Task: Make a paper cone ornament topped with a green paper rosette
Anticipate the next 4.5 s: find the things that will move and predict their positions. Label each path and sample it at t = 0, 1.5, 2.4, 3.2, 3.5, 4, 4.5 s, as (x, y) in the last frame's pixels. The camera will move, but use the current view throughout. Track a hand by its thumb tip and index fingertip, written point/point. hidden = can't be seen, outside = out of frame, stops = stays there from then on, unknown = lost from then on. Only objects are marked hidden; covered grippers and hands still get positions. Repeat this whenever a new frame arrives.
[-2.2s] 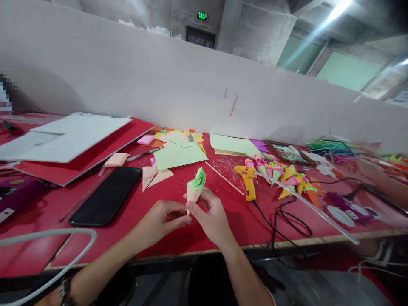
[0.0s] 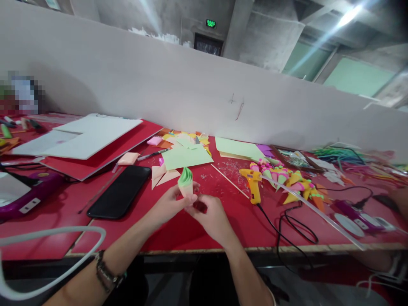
paper cone with green rosette: (186, 186) (187, 183) (191, 193) (200, 191) (198, 192) (194, 195) (200, 188)
left hand: (198, 194)/(198, 190) (188, 194)/(190, 189) (196, 203)/(197, 201) (195, 204)/(198, 195) (188, 194)/(195, 187) (189, 192)/(189, 197) (181, 178)/(185, 174)
right hand: (188, 205)/(188, 207) (188, 204)/(187, 178) (192, 204)/(196, 182) (196, 198)/(195, 189) (195, 197)/(193, 193) (191, 199)/(188, 195) (196, 194)/(197, 181)

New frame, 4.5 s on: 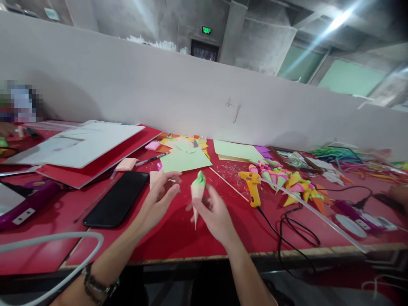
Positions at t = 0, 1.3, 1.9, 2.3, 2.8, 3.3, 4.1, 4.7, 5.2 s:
paper cone with green rosette: (198, 192) (198, 191) (197, 192) (197, 193) (202, 205) (197, 189) stops
plastic bag of pink clay: (159, 166) hidden hidden (174, 161) (198, 182) (197, 200) (189, 211) (181, 195) (179, 194)
left hand: (178, 183)/(182, 179) (176, 174)/(177, 173) (174, 168)/(163, 161) (175, 166)/(175, 155) (197, 187)/(201, 176) (203, 208)/(203, 187) (189, 212)/(196, 195) (182, 201)/(191, 179) (189, 188)/(186, 197)
right hand: (194, 199)/(195, 186) (201, 198)/(199, 187) (197, 204)/(198, 189) (201, 203)/(203, 190) (209, 188)/(205, 184) (202, 195)/(201, 193) (186, 215)/(180, 214) (185, 203)/(179, 198) (183, 203)/(176, 203)

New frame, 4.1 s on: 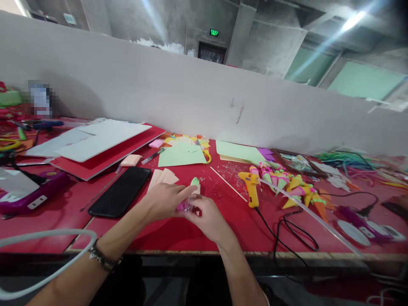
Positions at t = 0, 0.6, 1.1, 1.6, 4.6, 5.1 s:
plastic bag of pink clay: (186, 206) (178, 190) (177, 189) (160, 178) (185, 175) (185, 175)
left hand: (187, 208)/(194, 191) (179, 196)/(189, 175) (187, 184)/(184, 192) (167, 170)/(163, 179) unknown
right hand: (183, 210)/(177, 208) (182, 198)/(177, 193) (181, 198)/(174, 197) (216, 181)/(213, 179) (155, 224)/(169, 179) (166, 208)/(184, 172)

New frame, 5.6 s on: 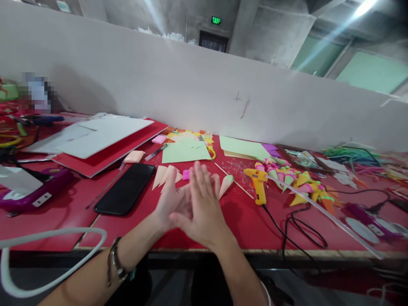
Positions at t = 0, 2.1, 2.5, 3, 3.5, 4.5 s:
paper cone with green rosette: (226, 184) (215, 173) (197, 184) (192, 190) (192, 192) (193, 193)
pink clay ball: hidden (226, 188) (226, 179) (209, 184) stops
left hand: (173, 164)/(210, 170) (218, 180)/(218, 171) (197, 193)/(201, 175) (193, 197)/(201, 176) (188, 198)/(196, 181) (190, 200)/(201, 184)
right hand: (166, 219)/(189, 172) (225, 189)/(223, 179) (227, 182)/(226, 175) (212, 190)/(211, 182) (211, 191)/(210, 184) (215, 191)/(209, 176)

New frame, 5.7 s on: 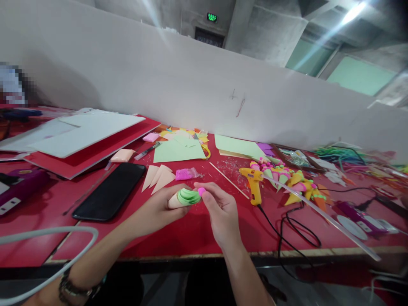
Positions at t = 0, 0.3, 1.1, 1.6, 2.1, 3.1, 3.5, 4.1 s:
paper cone with green rosette: (184, 199) (184, 199) (169, 179) (179, 207) (176, 211) stops
plastic bag of pink clay: (186, 174) (186, 174) (186, 174) (186, 174) (190, 174) (180, 189) stops
pink clay ball: (201, 192) (202, 192) (183, 168) (193, 202) stops
left hand: (190, 206)/(194, 203) (191, 205)/(195, 203) (178, 184)/(177, 182) (185, 192)/(181, 183) (190, 177)/(189, 173) (187, 194)/(192, 184) (189, 195)/(193, 186) (191, 195)/(195, 185)
right hand: (201, 190)/(193, 184) (201, 193)/(195, 185) (199, 191)/(197, 173) (209, 187)/(207, 177) (210, 187)/(206, 181) (193, 194)/(185, 190) (193, 199)/(188, 195) (196, 198)/(189, 199)

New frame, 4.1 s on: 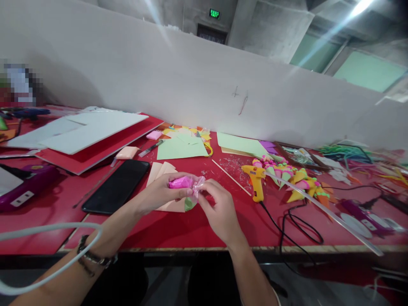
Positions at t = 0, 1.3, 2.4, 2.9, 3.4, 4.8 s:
small pinch of pink clay: hidden (206, 184) (209, 184) (200, 185) (199, 186) (196, 187)
left hand: (195, 191)/(198, 181) (189, 183)/(193, 178) (184, 182)/(183, 174) (195, 186)/(201, 188) (197, 186)/(197, 200) (197, 187)/(194, 201)
right hand: (199, 193)/(192, 194) (209, 185)/(202, 179) (208, 185)/(206, 181) (204, 188)/(202, 185) (201, 190)/(196, 183) (201, 190)/(193, 185)

